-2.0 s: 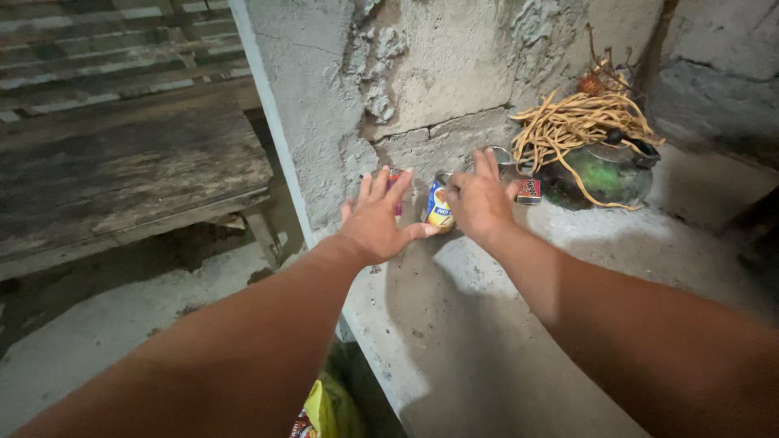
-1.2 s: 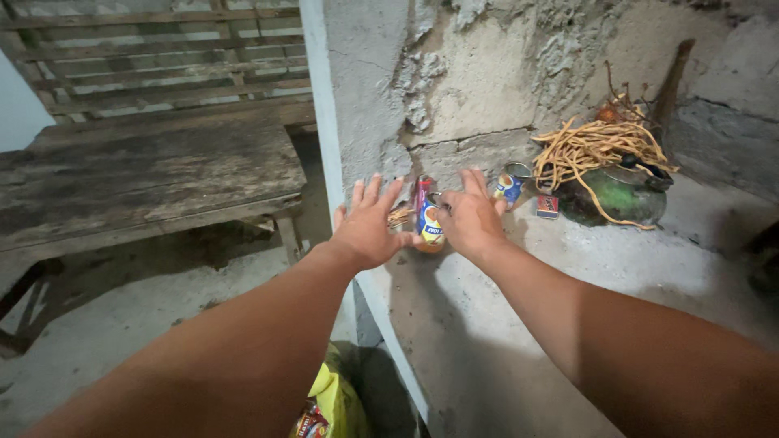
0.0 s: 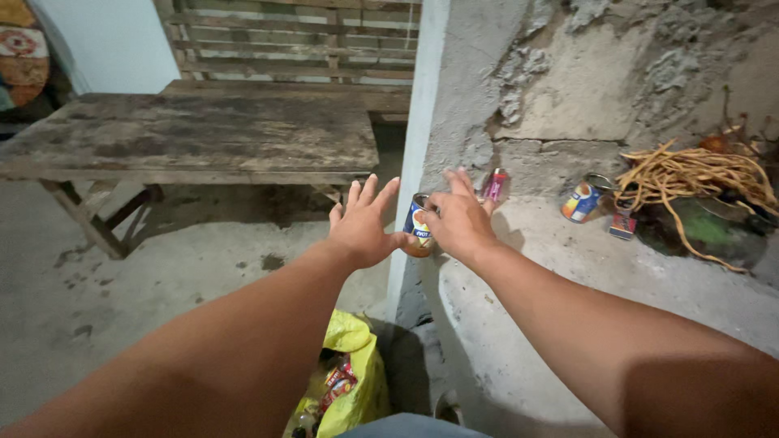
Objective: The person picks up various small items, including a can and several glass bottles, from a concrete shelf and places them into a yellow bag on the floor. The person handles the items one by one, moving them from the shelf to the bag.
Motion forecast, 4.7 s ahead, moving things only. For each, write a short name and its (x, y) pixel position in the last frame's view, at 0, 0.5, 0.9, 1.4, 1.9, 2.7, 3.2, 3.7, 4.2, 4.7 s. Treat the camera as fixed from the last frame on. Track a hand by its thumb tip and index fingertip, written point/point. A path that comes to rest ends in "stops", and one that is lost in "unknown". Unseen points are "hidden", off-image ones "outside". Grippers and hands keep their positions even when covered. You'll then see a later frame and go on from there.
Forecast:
blue and orange tin can: (419, 226) (377, 239) (345, 253) (319, 376) (319, 376) (319, 376) (319, 376) (319, 376) hidden hidden
left hand: (411, 245)/(396, 180) (384, 247)/(363, 183) (357, 254)/(336, 191) (341, 259)/(316, 197) (361, 256)/(338, 193) (432, 256)/(417, 193) (480, 256)/(467, 193) (513, 258)/(505, 196) (543, 259)/(537, 199) (568, 255)/(564, 197)
right hand: (419, 219)/(427, 216) (390, 225)/(391, 222) (365, 237)/(365, 234) (343, 242)/(343, 236) (369, 237)/(370, 231) (446, 236)/(447, 221) (493, 241)/(493, 218) (526, 244)/(529, 222) (558, 243)/(561, 223) (583, 239)/(588, 221)

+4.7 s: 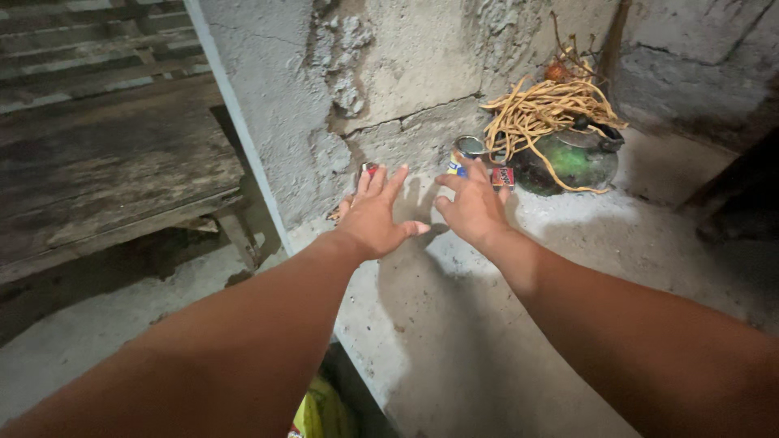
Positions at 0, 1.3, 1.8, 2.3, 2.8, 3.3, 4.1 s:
blue and orange tin can: (464, 159) (460, 174) (462, 184) (449, 196) (421, 210) (373, 230) (271, 264)
left hand: (425, 232)/(403, 167) (455, 216)/(442, 161) (452, 221)/(438, 163) (439, 224)/(421, 160) (412, 235)/(390, 164) (369, 247)/(339, 172) (283, 270)/(232, 196)
right hand: (437, 205)/(437, 183) (463, 181)/(468, 160) (464, 183)/(466, 172) (449, 189)/(452, 176) (419, 200)/(425, 189) (378, 214)/(382, 202) (299, 233)/(303, 212)

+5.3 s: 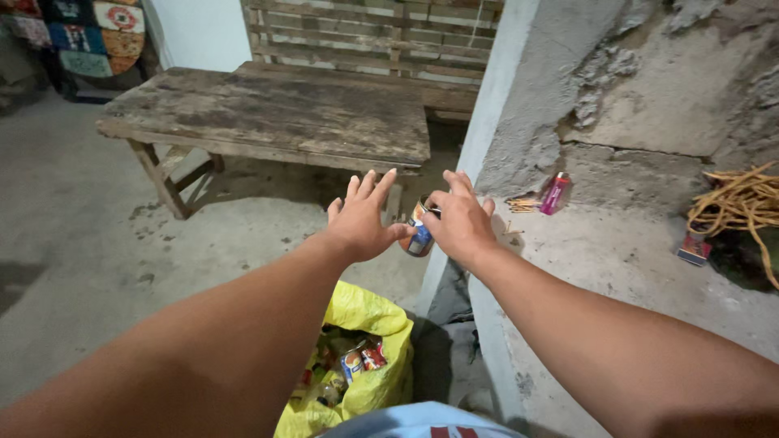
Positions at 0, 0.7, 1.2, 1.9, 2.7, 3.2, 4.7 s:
blue and orange tin can: (419, 231) (383, 254) (340, 373) stops
left hand: (411, 235)/(392, 171) (380, 244)/(360, 184) (379, 243)/(358, 185) (385, 244)/(365, 187) (393, 251)/(381, 192) (382, 267)/(375, 213) (300, 312)/(294, 256)
right hand: (424, 219)/(429, 206) (384, 232)/(390, 221) (391, 232)/(393, 222) (404, 234)/(407, 221) (426, 240)/(430, 228) (431, 262)/(438, 251) (395, 324)/(415, 300)

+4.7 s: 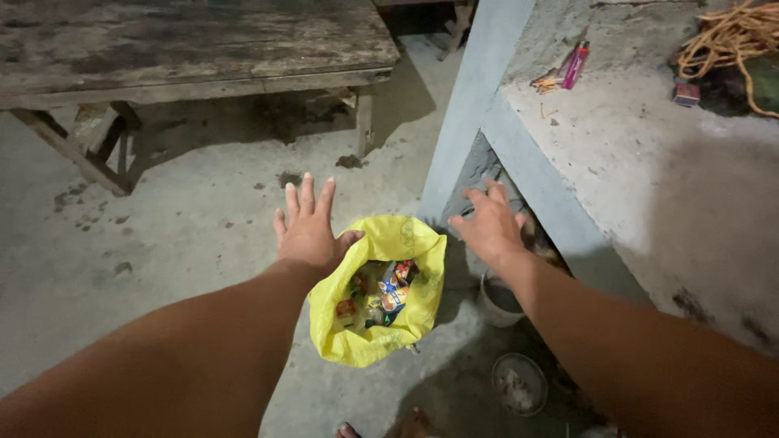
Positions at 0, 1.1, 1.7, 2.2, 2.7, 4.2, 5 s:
blue and orange tin can: (389, 287) (389, 287) (389, 287) (389, 287) (389, 287) (406, 333) (444, 349)
blue and orange tin can: (391, 303) (391, 303) (391, 303) (391, 303) (391, 303) (417, 343) (446, 362)
yellow woven sack: (376, 290) (376, 290) (376, 290) (376, 290) (379, 266) (404, 307) (451, 325)
left hand: (360, 237)/(329, 180) (345, 247)/(310, 213) (349, 258)/(308, 224) (343, 266)/(308, 246) (346, 271)/(318, 258) (333, 253)/(323, 260) (396, 228)/(385, 224)
right hand: (452, 223)/(464, 195) (434, 240)/(446, 222) (425, 247)/(445, 228) (424, 251)/(448, 240) (426, 249)/(450, 240) (488, 253)/(489, 240) (569, 300)/(587, 284)

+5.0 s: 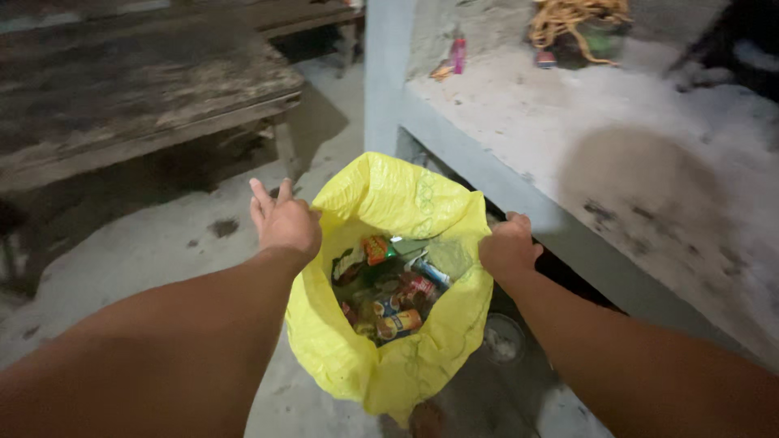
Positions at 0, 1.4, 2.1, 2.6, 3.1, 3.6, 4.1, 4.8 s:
blue and orange tin can: (387, 308) outside outside outside outside outside outside outside
blue and orange tin can: (398, 324) outside outside outside outside outside outside outside
yellow woven sack: (389, 286) outside outside outside outside outside outside outside
left hand: (317, 213)/(307, 214) (501, 316)/(485, 311) (472, 290)/(461, 280) (447, 283)/(435, 274) (437, 289)/(429, 279) (424, 295)/(413, 284) (396, 323)/(389, 308) (322, 420)/(315, 397)
right hand: (489, 239)/(500, 223) outside outside outside outside outside outside outside

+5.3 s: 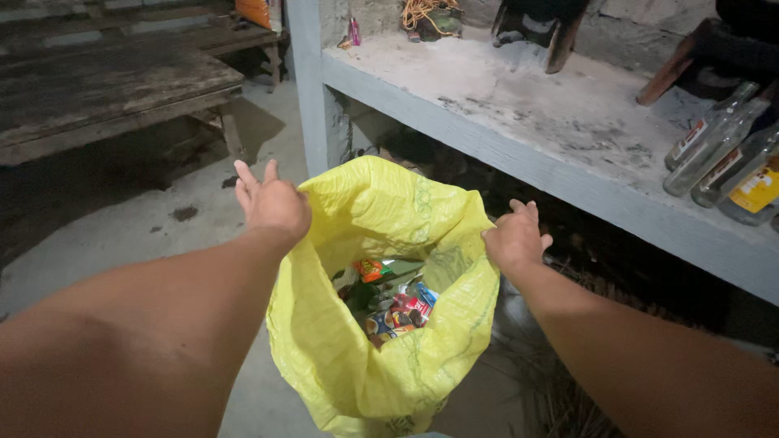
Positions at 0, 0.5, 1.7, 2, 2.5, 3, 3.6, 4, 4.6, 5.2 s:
blue and orange tin can: (379, 324) (413, 323) (430, 378) (431, 409) outside outside (510, 411) (507, 381) (488, 366) (484, 363)
blue and orange tin can: (393, 336) (429, 337) (451, 391) (452, 422) outside outside (528, 426) (521, 397) (500, 379) (494, 374)
yellow woven sack: (383, 297) (412, 300) (424, 351) (425, 379) (439, 421) (486, 419) (505, 380) (503, 355) (488, 345) (488, 343)
left hand: (302, 198)/(297, 203) (319, 220)/(309, 220) (317, 289)/(306, 292) (307, 315)/(298, 320) (317, 345)/(303, 346) (379, 342)/(367, 348) (414, 301)/(400, 304) (423, 288)/(410, 292) (428, 289)/(418, 292) (431, 292)/(421, 295)
right hand: (484, 236)/(491, 236) (497, 230)/(502, 231) (500, 263)/(505, 259) (504, 280)/(508, 274) (529, 317)/(529, 308) (572, 331)/(575, 324) (588, 318)/(590, 316) (579, 311)/(582, 307) (556, 315)/(564, 312) (559, 310)/(567, 302)

